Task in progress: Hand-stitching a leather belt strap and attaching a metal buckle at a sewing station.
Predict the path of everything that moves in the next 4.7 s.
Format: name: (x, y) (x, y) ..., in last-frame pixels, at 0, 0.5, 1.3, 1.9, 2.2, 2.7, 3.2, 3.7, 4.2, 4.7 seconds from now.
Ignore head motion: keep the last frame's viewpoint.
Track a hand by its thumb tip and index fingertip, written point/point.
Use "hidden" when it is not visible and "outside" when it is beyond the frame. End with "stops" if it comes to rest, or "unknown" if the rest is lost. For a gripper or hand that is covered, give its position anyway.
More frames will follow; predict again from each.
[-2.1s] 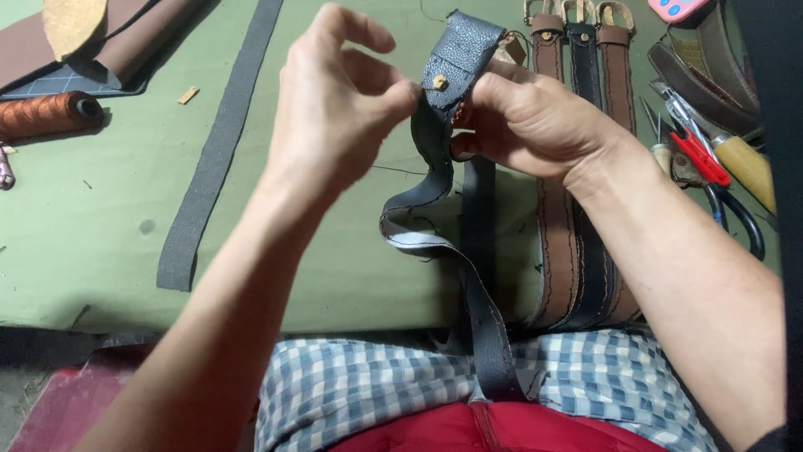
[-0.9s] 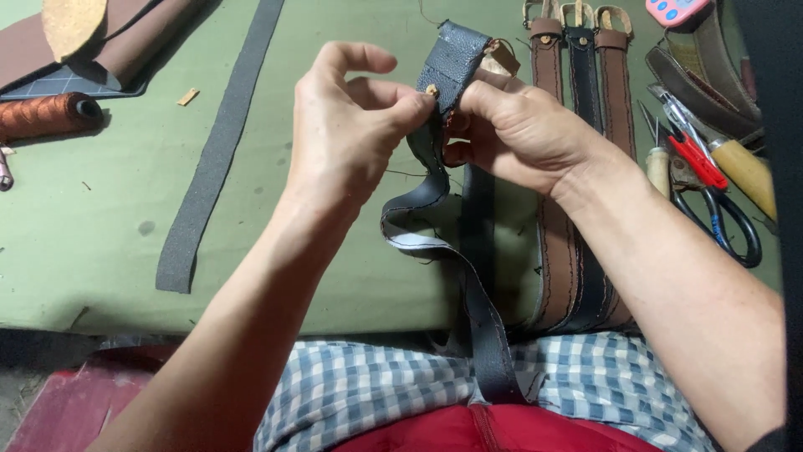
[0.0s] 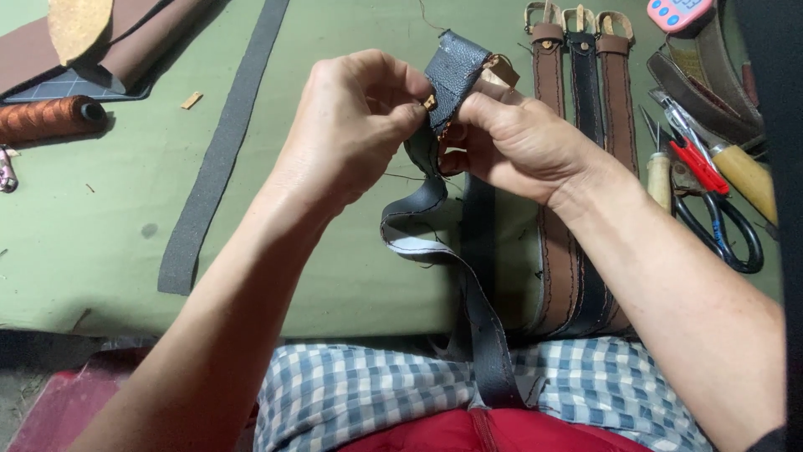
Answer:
black stitched leather belt with buckle: (427, 198) (424, 198) (430, 208) (435, 205) (437, 198) (446, 190) stops
left hand: (416, 111)/(427, 100) (424, 111)/(429, 98) (442, 117)/(436, 107) (456, 101)/(445, 91) (471, 87)/(459, 76) (493, 63)/(480, 53) (481, 58)/(480, 49) (457, 56)/(453, 50) (465, 70)/(449, 49) (455, 75)/(449, 83)
right hand: (441, 115)/(433, 102) (441, 114)/(438, 105) (451, 118)/(451, 116) (465, 104)/(446, 123) (485, 81)/(472, 89) (509, 51)/(493, 58) (519, 40)/(475, 50) (503, 54)/(474, 64) (502, 56)/(475, 67) (497, 61)/(458, 71)

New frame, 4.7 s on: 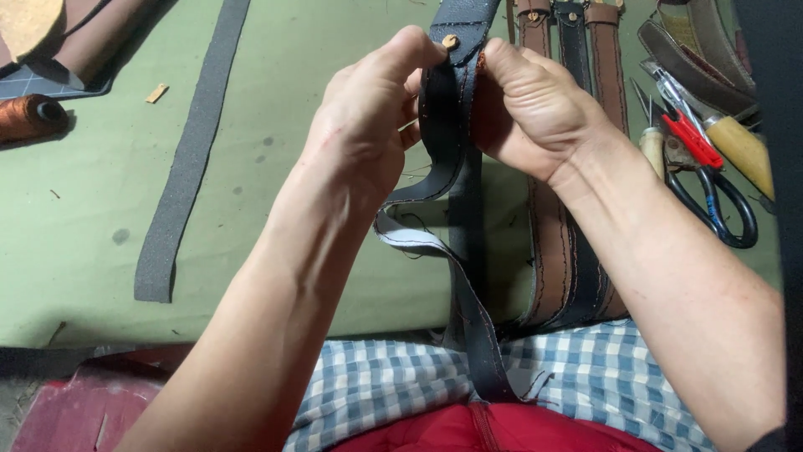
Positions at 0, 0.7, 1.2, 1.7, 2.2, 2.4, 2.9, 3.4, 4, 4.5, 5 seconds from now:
black stitched leather belt with buckle: (430, 186) (428, 186) (430, 189) (433, 200) (436, 206) (440, 208) (439, 203) (412, 189) (407, 195) stops
left hand: (435, 60)/(429, 69) (432, 60)/(438, 70) (450, 75)/(451, 58) (443, 37)/(446, 69) (429, 59)/(394, 56) (440, 72)/(422, 65) (418, 80)/(399, 77) (386, 95)/(339, 97) (382, 132)/(393, 130) (376, 143)/(385, 129) (396, 129)/(394, 129)
right hand: (482, 42)/(440, 54) (486, 47)/(462, 72) (491, 40)/(456, 59) (470, 56)/(443, 67) (447, 63)/(439, 68) (439, 70)/(431, 87) (461, 102)/(439, 117) (414, 107)/(425, 111) (408, 119)/(411, 124) (402, 121)/(401, 129) (401, 121)/(403, 124)

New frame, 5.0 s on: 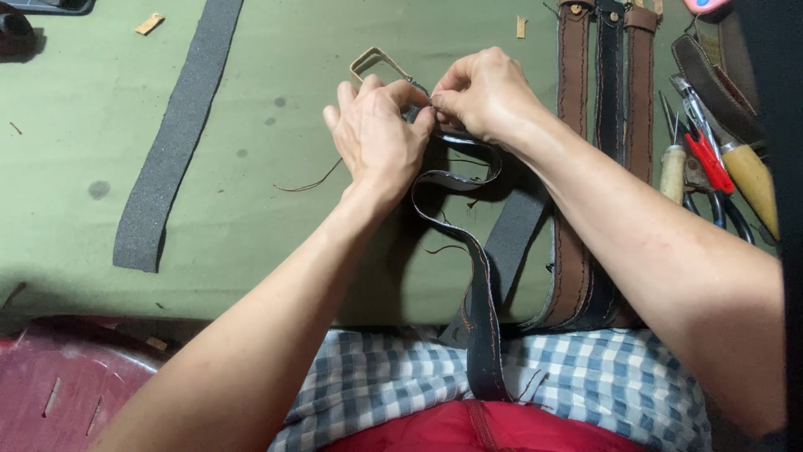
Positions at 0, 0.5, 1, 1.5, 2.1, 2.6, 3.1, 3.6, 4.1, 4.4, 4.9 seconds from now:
left hand: (428, 108)/(424, 108) (422, 106)/(424, 109) (423, 105)/(425, 111) (420, 105)/(422, 109) (428, 95)/(421, 101) (428, 98)/(416, 106) (424, 97)/(416, 98) (423, 95)/(417, 106) (413, 99)/(413, 110) (421, 113)/(424, 108) (423, 109)/(425, 111)

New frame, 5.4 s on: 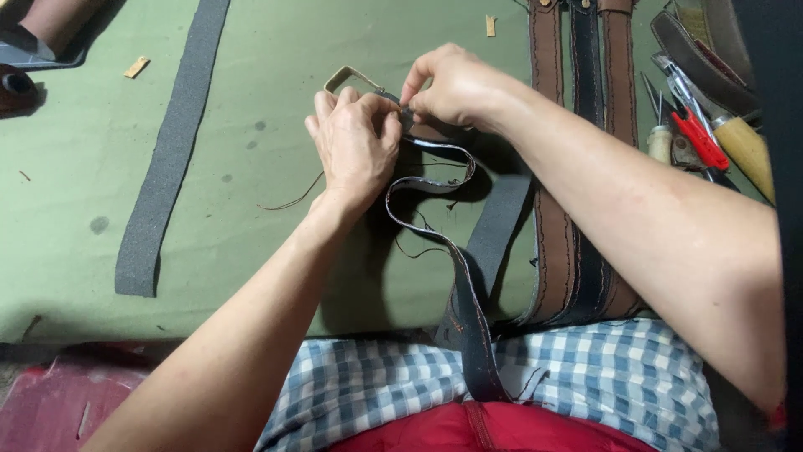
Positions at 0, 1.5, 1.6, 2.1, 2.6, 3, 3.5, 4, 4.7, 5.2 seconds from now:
left hand: (390, 115)/(396, 118) (388, 112)/(391, 108) (390, 110)/(394, 109) (390, 112)/(393, 113) (384, 113)/(391, 120) (368, 120)/(387, 110) (389, 110)/(391, 113) (391, 114)/(388, 117) (384, 116)/(386, 111) (390, 110)/(380, 118)
right hand: (417, 110)/(404, 107) (397, 110)/(398, 108) (395, 109)/(399, 109) (405, 110)/(406, 102) (401, 107)/(408, 109) (404, 112)/(406, 113) (406, 114)/(405, 117) (400, 116)/(412, 111) (403, 115)/(409, 119) (408, 117)/(409, 118)

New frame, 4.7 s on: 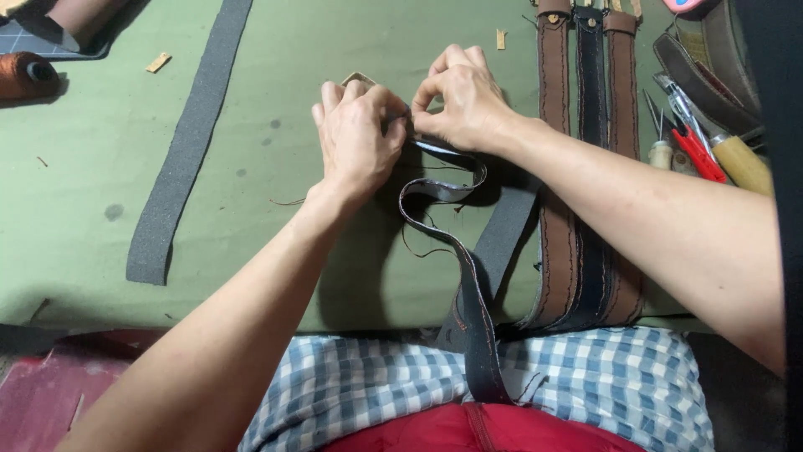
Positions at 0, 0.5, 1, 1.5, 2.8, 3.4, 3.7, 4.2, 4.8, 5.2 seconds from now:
left hand: (398, 120)/(400, 115) (404, 114)/(394, 121) (409, 116)/(395, 114) (402, 117)/(393, 123) (413, 125)/(404, 131) (407, 122)/(395, 133) (399, 127)/(407, 126) (402, 134)/(412, 128) (401, 132)/(411, 128) (377, 140)/(410, 120)
right hand: (416, 120)/(422, 124) (421, 122)/(421, 123) (419, 123)/(421, 121) (411, 120)/(419, 117) (418, 119)/(421, 125) (420, 125)/(418, 121) (419, 130)/(417, 123) (438, 122)/(417, 119) (414, 119)/(423, 123) (415, 122)/(422, 124)

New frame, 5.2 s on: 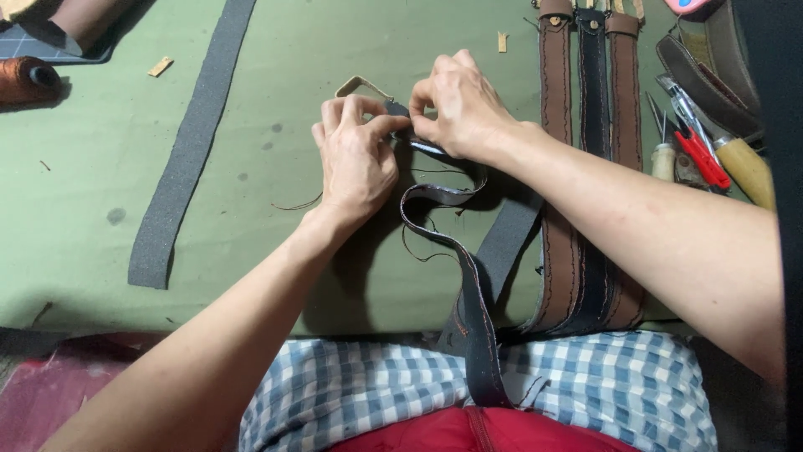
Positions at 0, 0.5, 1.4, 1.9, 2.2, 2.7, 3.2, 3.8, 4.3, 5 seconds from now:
black stitched leather belt with buckle: (418, 193) (417, 192) (417, 193) (418, 193) (418, 193) (418, 193) (419, 195) (420, 194) (421, 192) (450, 180)
left hand: (376, 143)/(409, 123) (397, 137)/(411, 125) (380, 143)/(399, 126) (392, 139)/(409, 133) (388, 145)/(407, 129) (389, 138)/(404, 134) (391, 145)/(407, 131) (350, 141)/(365, 117) (353, 141)/(374, 117) (389, 9)/(429, 34)
right hand: (414, 124)/(422, 126) (420, 125)/(419, 128) (416, 125)/(421, 127) (415, 122)/(413, 127) (415, 123)/(413, 125) (415, 130)/(421, 134) (422, 137)/(415, 129) (397, 159)/(417, 133) (427, 119)/(419, 126) (458, 31)/(463, 34)

